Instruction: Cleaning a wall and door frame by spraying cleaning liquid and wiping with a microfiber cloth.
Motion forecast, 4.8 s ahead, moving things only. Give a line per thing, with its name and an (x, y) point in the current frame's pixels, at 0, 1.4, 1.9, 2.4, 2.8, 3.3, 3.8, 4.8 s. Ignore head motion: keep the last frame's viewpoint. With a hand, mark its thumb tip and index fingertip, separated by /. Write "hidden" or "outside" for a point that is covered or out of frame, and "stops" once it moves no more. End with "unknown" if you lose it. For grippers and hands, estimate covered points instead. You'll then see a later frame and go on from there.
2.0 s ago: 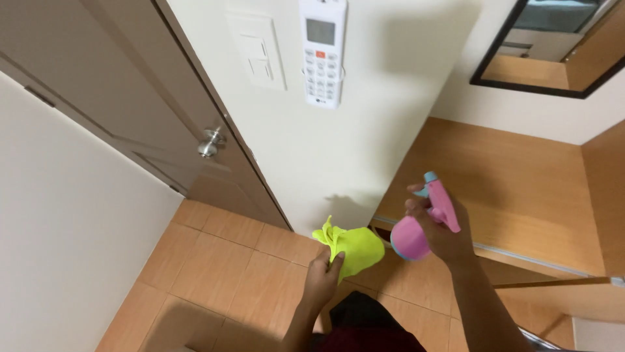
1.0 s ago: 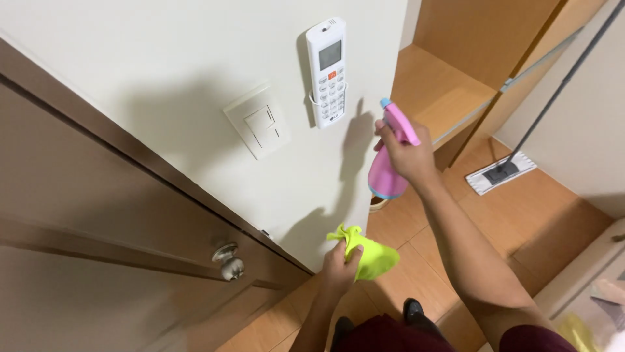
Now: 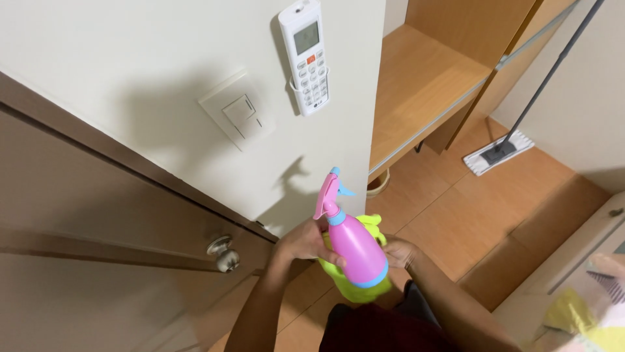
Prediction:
pink spray bottle: (352, 240) (316, 228) (306, 211) (276, 108) (217, 92) (168, 152) (127, 65) outside
neon yellow microfiber cloth: (357, 266) (388, 11) outside (379, 70) outside outside outside outside
left hand: (343, 267)/(350, 228) (322, 251)/(318, 211) (319, 208)/(304, 183) (286, 38)/outside (207, 1)/outside (152, 96)/(100, 5) outside outside
right hand: (373, 251)/(351, 237) (387, 5)/outside (349, 12)/outside (349, 68)/(393, 40) outside outside outside unknown

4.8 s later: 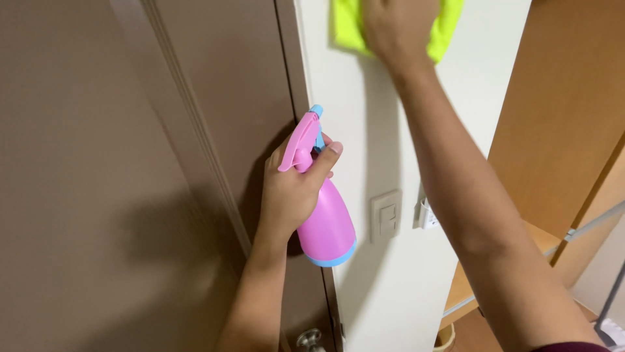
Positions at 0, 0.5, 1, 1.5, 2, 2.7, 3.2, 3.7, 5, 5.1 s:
pink spray bottle: (322, 207) (265, 262) (315, 233) (349, 214) (348, 226) (340, 170) (306, 138) (275, 161) (307, 176) (310, 197)
neon yellow microfiber cloth: (453, 53) (434, 59) (463, 59) (438, 95) (391, 21) (402, 71) (391, 43) outside outside outside
left hand: (339, 145)/(331, 147) (287, 206)/(286, 199) (334, 180)/(330, 170) (357, 162)/(341, 164) (358, 169)/(344, 162) (357, 102)/(339, 99) (312, 42)/(297, 53) (279, 80)/(270, 82) (320, 100)/(311, 98) (326, 116)/(318, 112)

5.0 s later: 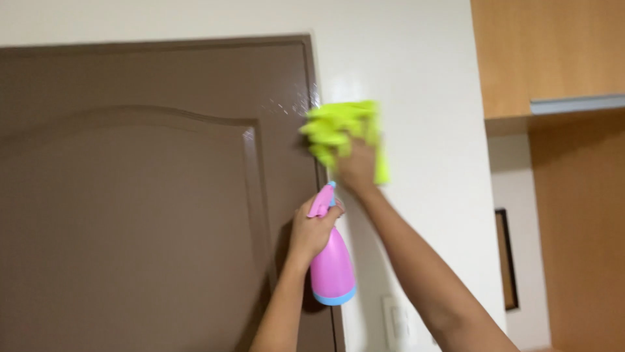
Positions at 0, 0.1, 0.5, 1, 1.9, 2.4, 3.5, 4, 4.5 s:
pink spray bottle: (330, 256) (332, 273) (329, 301) (354, 314) (309, 351) outside outside outside outside
neon yellow microfiber cloth: (346, 135) (315, 152) (482, 150) (421, 200) (359, 284) (373, 259) (475, 301) (487, 291) (409, 286)
left hand: (339, 209)/(336, 208) (344, 219)/(341, 217) (342, 250)/(339, 251) (359, 265)/(366, 256) (312, 299)/(316, 293) (324, 307)/(327, 300) (397, 320)/(400, 313) (401, 336)/(400, 330) outside
right hand: (338, 152)/(347, 130) (316, 170)/(316, 142) (460, 154)/(475, 144) (418, 222)/(424, 198) (345, 302)/(351, 279) (366, 265)/(385, 244) (458, 298)/(465, 283) (472, 303)/(480, 286) (402, 307)/(401, 286)

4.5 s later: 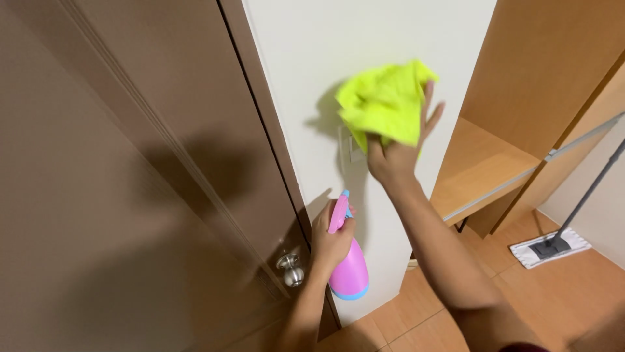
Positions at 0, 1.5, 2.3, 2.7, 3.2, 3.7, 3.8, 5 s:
pink spray bottle: (348, 260) (363, 259) (378, 260) (374, 258) (373, 257) (365, 236) (362, 225) (328, 270)
neon yellow microfiber cloth: (387, 102) (407, 80) (395, 166) (442, 81) (445, 109) (408, 198) (403, 222) (388, 118)
left hand: (347, 218)/(349, 208) (353, 225)/(359, 212) (368, 225)/(374, 213) (366, 226)/(372, 212) (365, 227)/(370, 212) (360, 207)/(367, 192) (358, 194)/(365, 179) (326, 231)/(330, 224)
right hand: (375, 132)/(375, 105) (392, 101)/(418, 74) (384, 174)/(399, 151) (440, 100)/(437, 84) (427, 122)/(433, 107) (407, 197)/(407, 189) (409, 215)/(407, 207) (378, 145)/(380, 126)

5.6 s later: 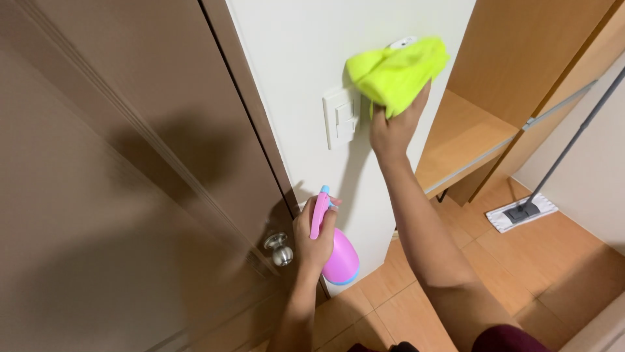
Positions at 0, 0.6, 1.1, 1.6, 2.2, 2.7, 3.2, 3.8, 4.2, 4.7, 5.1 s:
pink spray bottle: (338, 249) (337, 249) (340, 251) (334, 253) (334, 260) (293, 251) (302, 250) (275, 281) (284, 283) (293, 277) (333, 264)
neon yellow microfiber cloth: (396, 73) (405, 52) (389, 125) (361, 84) (375, 118) (327, 193) (349, 99) (334, 222) (312, 185) (362, 153) (423, 125)
left hand: (330, 209)/(335, 203) (330, 209)/(334, 202) (334, 213)/(337, 206) (326, 215)/(330, 207) (323, 223)/(326, 215) (287, 214)/(288, 202) (295, 211)/(299, 207) (274, 249)/(277, 243) (283, 254)/(287, 247) (290, 247)/(296, 241) (332, 235)/(335, 229)
right hand: (388, 100)/(407, 75) (377, 66)/(406, 47) (377, 133)/(389, 109) (340, 101)/(342, 72) (352, 136)/(361, 111) (312, 208)/(310, 191) (327, 135)/(322, 108) (337, 212)/(342, 204) (303, 199)/(309, 180) (347, 156)/(359, 138) (410, 125)/(420, 114)

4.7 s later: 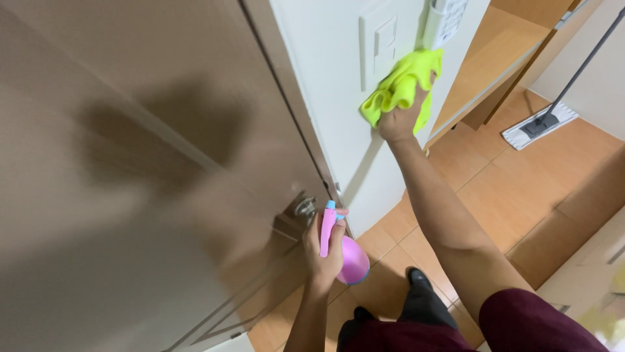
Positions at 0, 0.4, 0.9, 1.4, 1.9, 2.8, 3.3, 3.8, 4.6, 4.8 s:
pink spray bottle: (346, 252) (388, 231) (342, 245) (387, 213) (462, 143) (444, 71) (448, 82) stops
neon yellow microfiber cloth: (404, 88) (480, 34) (388, 122) (488, 222) (561, 259) (537, 205) (572, 182) outside outside outside
left hand: (338, 221)/(342, 212) (385, 199)/(387, 190) (340, 217)/(345, 207) (414, 191)/(405, 177) (485, 120)/(470, 113) (457, 64)/(442, 54) (555, 162)/(557, 171) outside outside outside
right hand: (386, 94)/(397, 68) (462, 38)/(474, 19) (373, 121)/(391, 107) (527, 207)/(494, 200) (611, 252)/(576, 242) (581, 202)/(556, 203) (605, 185)/(602, 183) outside outside outside

